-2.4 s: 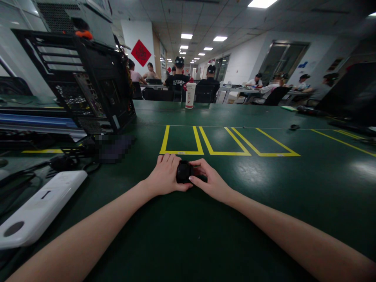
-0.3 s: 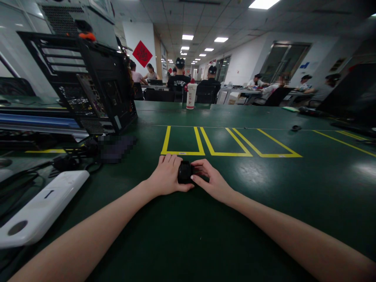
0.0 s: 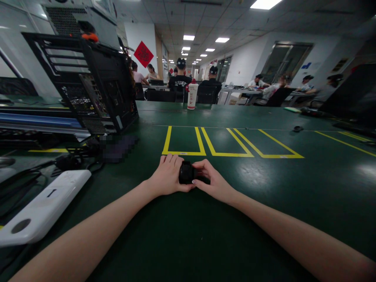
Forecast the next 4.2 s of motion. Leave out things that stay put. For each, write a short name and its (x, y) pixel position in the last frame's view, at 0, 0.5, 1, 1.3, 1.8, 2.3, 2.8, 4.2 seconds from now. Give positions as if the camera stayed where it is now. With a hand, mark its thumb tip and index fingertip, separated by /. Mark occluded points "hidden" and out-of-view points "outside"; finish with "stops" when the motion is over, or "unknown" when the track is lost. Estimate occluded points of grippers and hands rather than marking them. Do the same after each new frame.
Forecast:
small black device with round dial: (186, 173) (186, 173) (186, 173) (184, 174) (177, 175) stops
left hand: (198, 186)/(189, 164) (198, 186)/(189, 164) (197, 186)/(188, 165) (195, 186)/(187, 165) (189, 190)/(181, 167) stops
right hand: (199, 181)/(197, 168) (199, 181)/(197, 167) (198, 178)/(195, 165) (196, 180)/(194, 167) (190, 185)/(188, 170) (191, 182)/(187, 169) (191, 181)/(187, 167) (192, 185)/(188, 172)

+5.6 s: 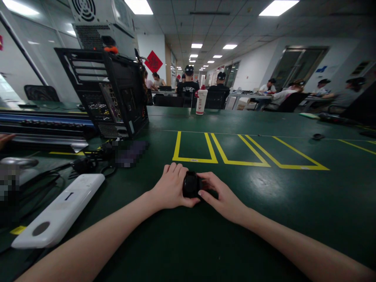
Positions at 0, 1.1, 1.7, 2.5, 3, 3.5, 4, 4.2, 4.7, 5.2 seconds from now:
left hand: (203, 201)/(194, 175) (203, 201)/(194, 175) (206, 201)/(197, 176) (205, 201)/(197, 175) (206, 201)/(197, 175) (206, 200)/(197, 175) (208, 203)/(199, 176) (209, 205)/(200, 178) stops
right hand: (207, 194)/(202, 177) (207, 194)/(203, 178) (208, 195)/(206, 180) (209, 192)/(207, 181) (210, 192)/(210, 184) (211, 188)/(209, 174) (211, 196)/(207, 170) (210, 196)/(210, 179) (211, 199)/(208, 183) (210, 193)/(208, 181)

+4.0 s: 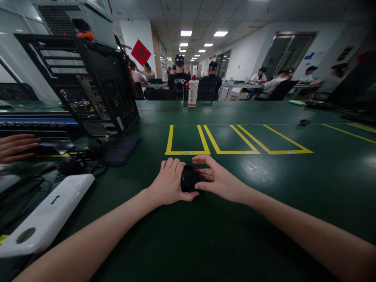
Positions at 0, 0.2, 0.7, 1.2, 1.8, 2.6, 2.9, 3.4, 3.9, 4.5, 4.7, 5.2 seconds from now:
right hand: (203, 186)/(198, 161) (202, 187)/(201, 170) (203, 189)/(199, 174) (201, 183)/(200, 172) (202, 182)/(200, 171) (201, 188)/(199, 174) (201, 183)/(199, 171) (200, 184)/(198, 173) (200, 185)/(198, 173) (199, 183)/(198, 173) stops

